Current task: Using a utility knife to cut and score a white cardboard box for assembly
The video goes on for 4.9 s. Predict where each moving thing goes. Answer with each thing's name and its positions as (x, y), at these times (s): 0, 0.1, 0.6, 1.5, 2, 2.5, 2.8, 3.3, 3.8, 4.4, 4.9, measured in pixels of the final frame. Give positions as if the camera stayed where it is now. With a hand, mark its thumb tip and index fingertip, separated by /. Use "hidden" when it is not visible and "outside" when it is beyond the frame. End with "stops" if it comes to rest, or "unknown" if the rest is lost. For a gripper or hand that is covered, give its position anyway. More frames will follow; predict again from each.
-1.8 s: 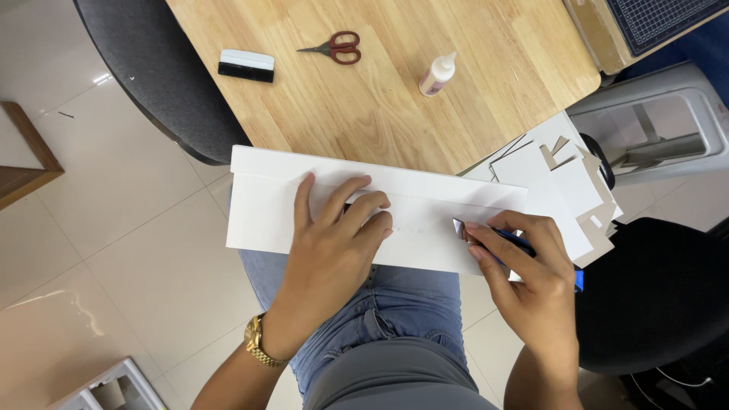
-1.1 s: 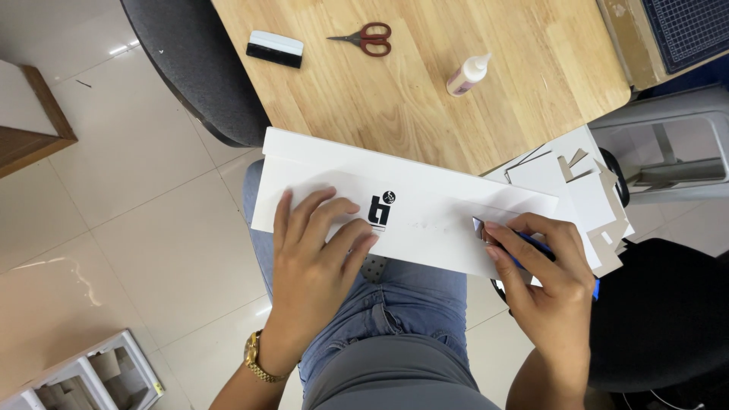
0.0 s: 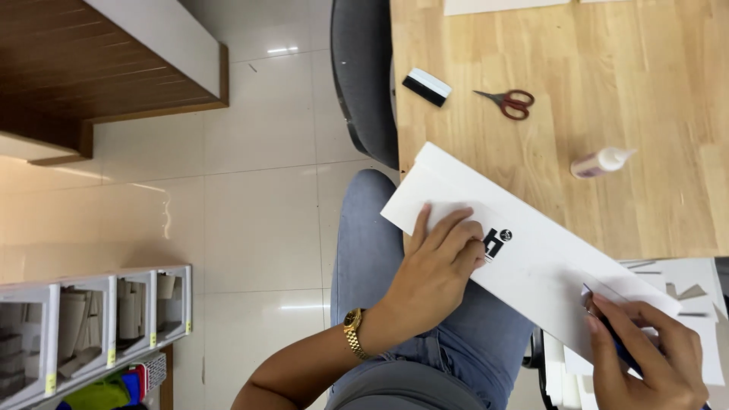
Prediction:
white cardboard box with black logo: (518, 253) (517, 249) (519, 254) (508, 248) (500, 236) (500, 236) (500, 236) (491, 226) (485, 228) stops
blue and black utility knife: (624, 347) (623, 343) (638, 352) (629, 349) (723, 406) (712, 399) (643, 343) (607, 311) (600, 307) (601, 310) (604, 313)
left hand: (475, 253)/(473, 257) (477, 253)/(472, 259) (451, 259)/(454, 260) (304, 192)/(277, 190) (385, 203)/(365, 182) (458, 252)/(435, 176) (491, 306)/(490, 214) (512, 308)/(551, 198) (507, 296)/(548, 201) (512, 298)/(548, 200) (513, 296)/(549, 202)
right hand: (596, 308)/(604, 298) (596, 306)/(605, 295) (599, 314)/(605, 302) (604, 321)/(608, 306) (699, 368)/(712, 353) (687, 361)/(698, 347) (597, 324)/(598, 308) (553, 301)/(546, 284) (553, 294)/(546, 286) (554, 296)/(549, 285) (556, 299)/(550, 289)

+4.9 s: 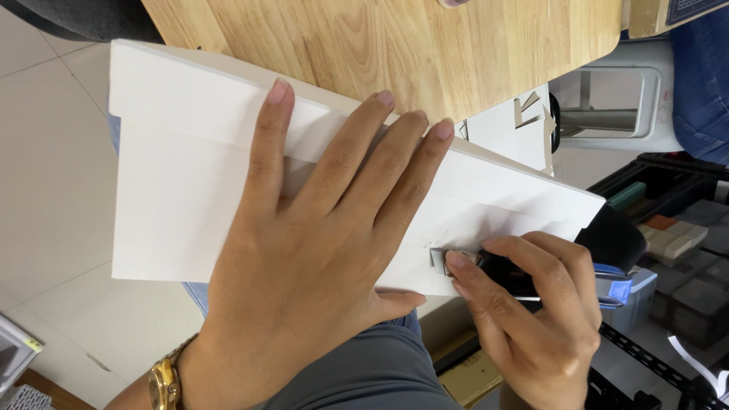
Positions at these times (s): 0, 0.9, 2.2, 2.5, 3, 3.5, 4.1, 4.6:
white cardboard box with black logo: (345, 186) (373, 193) (376, 194) (378, 191) (375, 186) (379, 186) (389, 195) (389, 195)
blue and black utility knife: (530, 279) (541, 284) (598, 290) (559, 288) (561, 288) (559, 291) (589, 350) (587, 359)
left hand: (408, 275)/(435, 123) (464, 256)/(425, 209) outside/(464, 389) (417, 192)/(414, 123) (406, 171)/(396, 95) (407, 175)/(394, 95) (511, 357)/(512, 341) (339, 312)/(368, 331)
right hand: (463, 263)/(455, 257) (480, 266)/(481, 262) (536, 273)/(549, 260) (482, 270)/(479, 259) (484, 258)/(476, 250) (483, 258)/(477, 251) (502, 328)/(514, 335) (514, 327)/(527, 335)

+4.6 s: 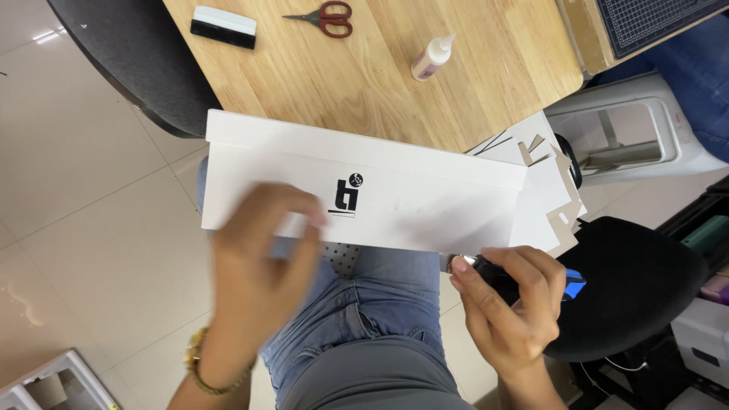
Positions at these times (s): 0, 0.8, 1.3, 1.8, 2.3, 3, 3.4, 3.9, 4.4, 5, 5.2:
white cardboard box with black logo: (359, 186) (384, 195) (391, 181) (397, 187) (398, 190) (395, 186) (394, 183) stops
blue and black utility knife: (510, 277) (476, 260) (462, 258) (458, 258) (459, 261) (458, 265) (455, 262) (452, 261) (457, 263) stops
left hand: (305, 217)/(320, 224) (336, 276)/(275, 156) (388, 289)/(305, 183) (393, 269)/(352, 182) (399, 263)/(355, 185) (403, 259)/(349, 186) (404, 255)/(347, 186) stops
right hand: (458, 265)/(458, 261) (425, 256)/(415, 242) (418, 253)/(409, 238) (415, 253)/(410, 241) (417, 254)/(410, 242) (416, 251)/(411, 239) (413, 249)/(411, 236) (410, 246)/(412, 234) (413, 247)/(414, 233) (414, 241)/(415, 227) (414, 240)/(417, 226)

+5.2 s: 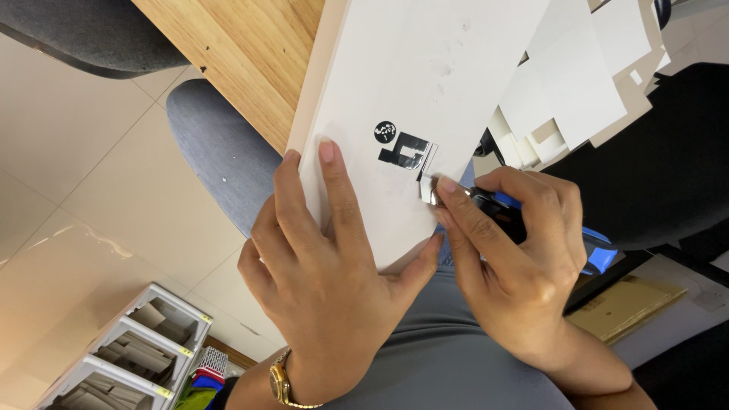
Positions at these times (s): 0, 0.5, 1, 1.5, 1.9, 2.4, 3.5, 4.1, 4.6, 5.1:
white cardboard box with black logo: (404, 108) (405, 105) (403, 103) (405, 101) (406, 99) (428, 75) (385, 105) (406, 119) (421, 65) (427, 65)
blue and black utility knife: (516, 222) (517, 220) (517, 216) (521, 210) (551, 184) (567, 176) (559, 183) (572, 214) (567, 222) (555, 228)
left hand: (435, 225)/(325, 144) (438, 225)/(325, 145) (438, 231)/(326, 144) (437, 229)/(325, 143) (444, 229)/(328, 141) (409, 188)/(419, 154) (402, 217)/(394, 215) (182, 102)/outside (454, 220)/(364, 100) (464, 215)/(361, 103)
right hand: (444, 194)/(448, 177) (448, 190)/(448, 176) (447, 189)/(448, 173) (448, 182)/(452, 164) (485, 155)/(487, 137) (515, 172)/(521, 151) (513, 152)/(530, 132) (509, 204)/(509, 183) (465, 202)/(453, 186) (461, 200)/(450, 188)

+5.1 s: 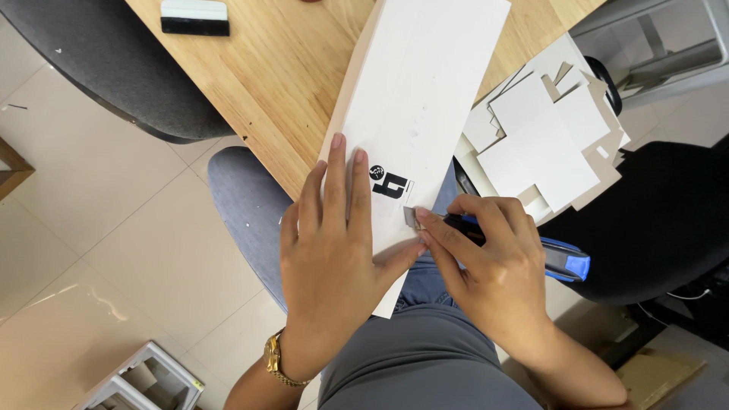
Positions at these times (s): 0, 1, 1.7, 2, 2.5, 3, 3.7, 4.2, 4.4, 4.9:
blue and black utility knife: (497, 240) (499, 241) (502, 243) (500, 243) (496, 241) (493, 236) (495, 234) (495, 230) stops
left hand: (433, 233)/(360, 154) (435, 226)/(363, 155) stops
right hand: (431, 223)/(422, 213) (438, 219)/(428, 207) (441, 219)/(428, 207) (443, 216)/(429, 204) (439, 218)/(429, 204) (438, 212)/(429, 198) (436, 209)/(431, 193) (436, 204)/(430, 190) stops

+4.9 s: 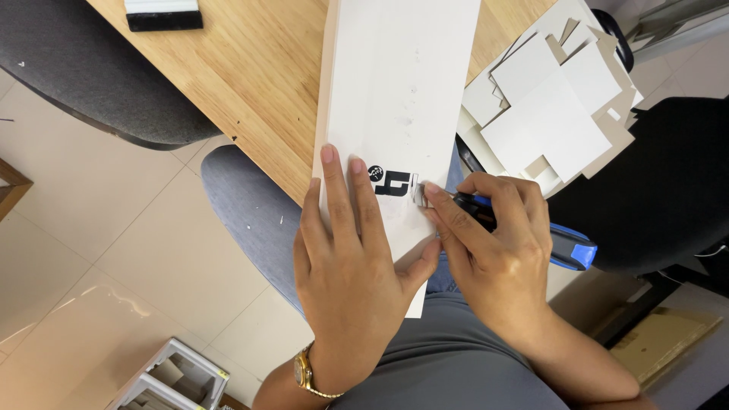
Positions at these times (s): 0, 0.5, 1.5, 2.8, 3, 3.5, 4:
blue and black utility knife: (507, 224) (508, 218) (542, 183) (551, 186) (536, 192) (536, 187) (529, 204)
left hand: (441, 228)/(355, 158) (441, 228)/(353, 159) (413, 181)/(410, 174) (397, 151)/(391, 150) (243, 154)/(241, 186) (360, 214)/(330, 168) (458, 236)/(376, 162)
right hand: (434, 200)/(430, 185) (435, 198)/(428, 183) (496, 182)/(501, 163) (498, 182)/(502, 162) (467, 197)/(465, 178) (448, 192)/(438, 179) (446, 189)/(439, 174)

